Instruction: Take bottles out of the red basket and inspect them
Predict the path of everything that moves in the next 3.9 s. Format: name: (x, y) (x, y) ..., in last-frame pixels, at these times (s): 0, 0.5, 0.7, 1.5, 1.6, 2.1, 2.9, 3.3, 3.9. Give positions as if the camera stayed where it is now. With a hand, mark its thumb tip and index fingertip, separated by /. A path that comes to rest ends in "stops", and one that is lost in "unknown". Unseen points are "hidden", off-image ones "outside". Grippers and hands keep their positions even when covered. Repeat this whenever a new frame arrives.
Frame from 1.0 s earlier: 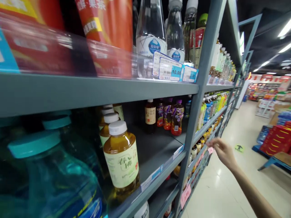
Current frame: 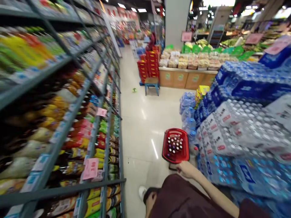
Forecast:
left hand: (160, 189)/(159, 190) (170, 179)/(169, 180) (173, 172)/(171, 174) (166, 154)/(165, 155) (164, 154)/(164, 156) (185, 169)/(184, 173) (206, 170)/(207, 176) (210, 175)/(208, 184) (203, 174)/(200, 185)
right hand: (180, 172)/(177, 174) (204, 180)/(198, 177) (200, 174)/(195, 173) (188, 154)/(187, 154) (188, 151)/(186, 151) (197, 141)/(196, 141) (188, 142)/(189, 143) (184, 142)/(184, 142) (183, 146)/(183, 144)

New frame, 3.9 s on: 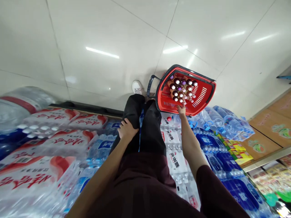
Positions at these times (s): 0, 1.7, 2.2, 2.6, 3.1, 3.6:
dark tea bottle with cream label and white cap: hidden (161, 121) (138, 151) (126, 156) (138, 137) (138, 132)
left hand: (138, 128)/(126, 119) (134, 132)/(137, 124) unknown
right hand: (175, 104)/(177, 103) (160, 122)/(158, 119) (133, 153)/(131, 152) (114, 160)/(119, 150) (148, 127)/(135, 133) (147, 122)/(137, 126)

